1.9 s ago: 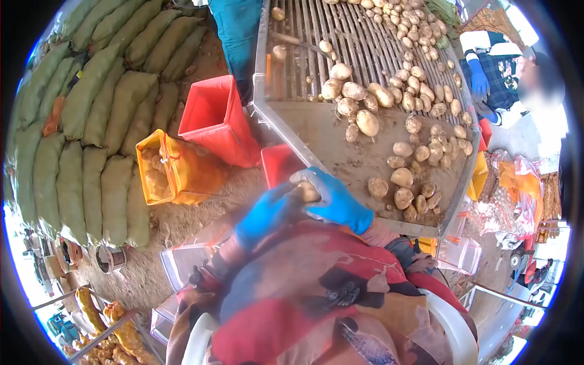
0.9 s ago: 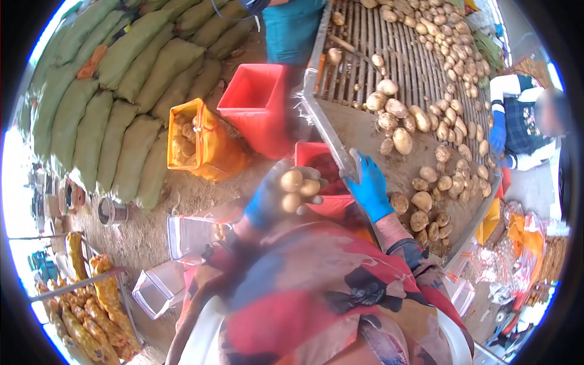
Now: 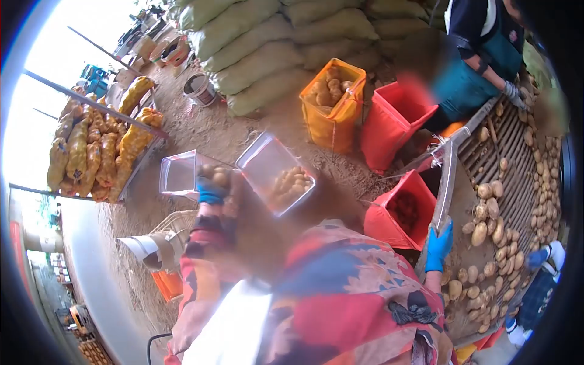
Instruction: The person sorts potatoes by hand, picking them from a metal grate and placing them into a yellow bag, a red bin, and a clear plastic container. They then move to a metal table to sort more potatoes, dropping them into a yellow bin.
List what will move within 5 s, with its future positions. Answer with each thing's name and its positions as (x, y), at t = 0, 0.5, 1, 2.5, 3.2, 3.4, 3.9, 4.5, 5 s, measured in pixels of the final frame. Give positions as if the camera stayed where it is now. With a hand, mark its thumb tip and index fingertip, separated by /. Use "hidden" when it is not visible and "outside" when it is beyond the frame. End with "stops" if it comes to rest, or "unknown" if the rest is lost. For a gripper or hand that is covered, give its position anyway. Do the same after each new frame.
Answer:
left hand: (203, 164)/(214, 165) (239, 168)/(247, 168) (387, 207)/(384, 207) (449, 233)/(453, 228) (449, 235)/(454, 231) (449, 233)/(453, 229) (466, 233)/(457, 236) (437, 210)/(431, 221) (445, 216)/(437, 220)
right hand: (432, 224)/(449, 216) (431, 224)/(448, 217) (431, 225)/(449, 217) (451, 301)/(459, 303) (454, 326)/(461, 328) (432, 334)/(441, 339) (457, 297)/(464, 300) (452, 287)/(459, 288) (460, 267)/(468, 267)

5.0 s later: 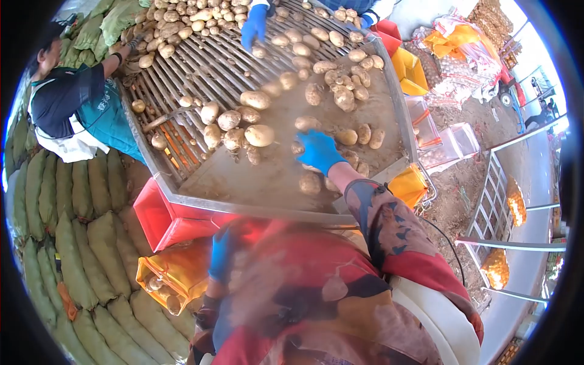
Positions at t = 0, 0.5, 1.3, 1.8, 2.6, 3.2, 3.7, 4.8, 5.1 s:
left hand: (234, 226)/(243, 221) (217, 200)/(233, 194) (234, 153)/(227, 139) (241, 153)/(221, 124) (246, 152)/(234, 137) (256, 149)/(262, 150) (196, 224)/(197, 216) (229, 226)/(236, 231) (260, 194)/(265, 195)
right hand: (298, 155)/(299, 139) (246, 164)/(240, 140) (254, 140)/(257, 133) (277, 130)/(272, 131) (274, 172)/(271, 147) (266, 155)/(261, 148) (214, 221)/(203, 210) (331, 186)/(334, 168) (326, 183)/(331, 163)

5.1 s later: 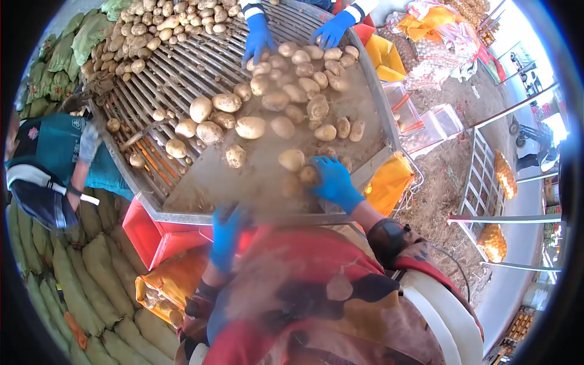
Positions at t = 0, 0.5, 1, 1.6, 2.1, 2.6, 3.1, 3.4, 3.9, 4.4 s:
round brown potato: (309, 173) (260, 204) (267, 212) (255, 215) (250, 213) (251, 217) (258, 218) (273, 214) (378, 211) hidden
smooth tan potato: (292, 160) (290, 158) (274, 179) (257, 182) (250, 182) (248, 186) (258, 187) (277, 184) (380, 194) hidden
left hand: (241, 204)/(247, 204) (251, 191)/(258, 184) (246, 179)/(277, 181) (233, 183)/(265, 183) (231, 181)/(255, 178) (233, 186)/(254, 181) (238, 190)/(254, 185) (265, 190)/(269, 176) (372, 194)/(373, 195) (287, 180)/(291, 185)
right hand: (308, 184)/(311, 163) (286, 170)/(290, 149) (277, 189)/(268, 156) (264, 171)/(254, 159) (249, 178)/(243, 157) (246, 182)/(239, 162) (262, 191)/(252, 164) (286, 191)/(281, 171) (393, 191)/(393, 188) (331, 124)/(339, 109)

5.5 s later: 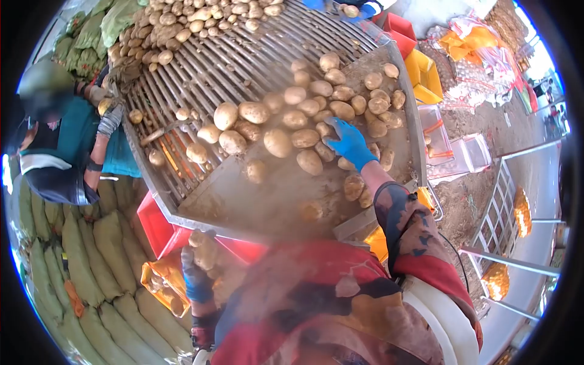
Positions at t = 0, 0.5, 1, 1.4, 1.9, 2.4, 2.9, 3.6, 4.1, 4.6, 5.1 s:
rough muddy potato: (256, 171) (256, 171) (256, 171) (256, 171) (255, 164) (252, 188) (323, 209) hidden hidden hidden hidden
long brown potato: hidden (332, 151) (250, 226) (250, 218) (251, 222) (251, 226) (302, 243) hidden hidden hidden hidden
pair of brown potatoes: hidden hidden hidden (306, 153) (300, 148) (303, 184) (358, 225) (398, 232) hidden hidden hidden
handful of muddy potatoes: hidden hidden hidden hidden hidden hidden hidden hidden (352, 187) (327, 200) (322, 208)
left hand: (185, 244)/(202, 236) (236, 256)/(242, 252) (236, 206)/(254, 202) (249, 198)/(254, 191) (269, 182)/(260, 156) (230, 203)/(245, 191) (309, 207)/(326, 212) (376, 235)/(374, 237) (297, 231)/(295, 211) (323, 213)/(325, 191) (304, 192)/(311, 185)
right hand: (324, 141)/(328, 118) (349, 146)/(334, 137) (289, 187)/(286, 166) (306, 171)/(305, 148) (308, 148)/(303, 141) (302, 183)/(295, 161) (366, 225)/(350, 202) (411, 235)/(412, 227) (370, 158)/(381, 147) (352, 193)/(348, 175) (332, 211)/(321, 190)

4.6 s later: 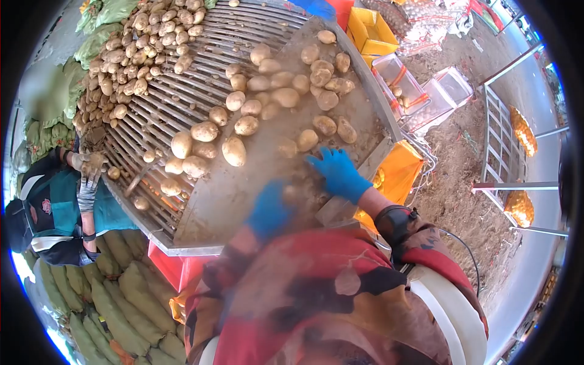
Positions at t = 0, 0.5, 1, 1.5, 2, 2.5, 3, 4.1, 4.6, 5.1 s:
handful of muddy potatoes: (299, 190) (287, 201) (383, 203) hidden hidden hidden hidden hidden hidden hidden
pair of long muddy potatoes: hidden hidden hidden hidden (315, 111) (320, 124) (305, 144) (385, 191) hidden hidden
left hand: (296, 204)/(291, 182) (257, 194)/(268, 183) (251, 232)/(247, 218) (248, 232)/(241, 220) (251, 235)/(242, 220) (251, 235)/(241, 219) (252, 235)/(241, 220) (248, 231)/(242, 225) stops
right hand: (320, 175)/(309, 158) (291, 203)/(278, 185) (386, 206)/(380, 189) (337, 113)/(349, 94) (313, 116)/(326, 90) (329, 100)/(317, 100) (305, 156)/(300, 135) (392, 187)/(392, 182) (330, 147)/(339, 130) (331, 144)/(333, 132)

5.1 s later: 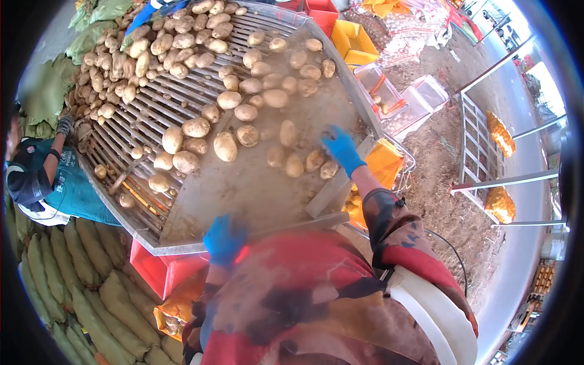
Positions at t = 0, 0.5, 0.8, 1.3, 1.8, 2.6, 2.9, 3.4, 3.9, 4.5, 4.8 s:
large pale oval potato: (225, 146) (225, 146) (225, 146) (222, 143) (234, 149) (237, 145) stops
long tan potato: (288, 133) (288, 133) (278, 132) (306, 136) (280, 155) (298, 196) (384, 186) hidden hidden hidden hidden
small tan oval potato: (295, 165) (295, 165) (295, 165) (295, 165) (295, 165) (295, 165) (295, 165) (294, 166) (291, 170) (220, 218) (219, 220)
left hand: (242, 225)/(233, 220) (240, 226)/(232, 220) (239, 223)/(230, 214) (255, 147)/(249, 124) (259, 175)/(245, 150) (254, 208)/(255, 189) (231, 224)/(227, 218) (234, 222)/(228, 221) (233, 217)/(227, 214) (205, 202)/(220, 199) (209, 206)/(215, 204)
right hand: (318, 140)/(320, 130) (300, 129)/(306, 126) (274, 138)/(282, 125) (312, 131)/(302, 131) (288, 146)/(272, 148) (313, 190)/(298, 188) (398, 183)/(388, 176) (294, 176)/(298, 160) (292, 162)/(281, 160) (274, 168)/(258, 159) (278, 147)/(273, 133)

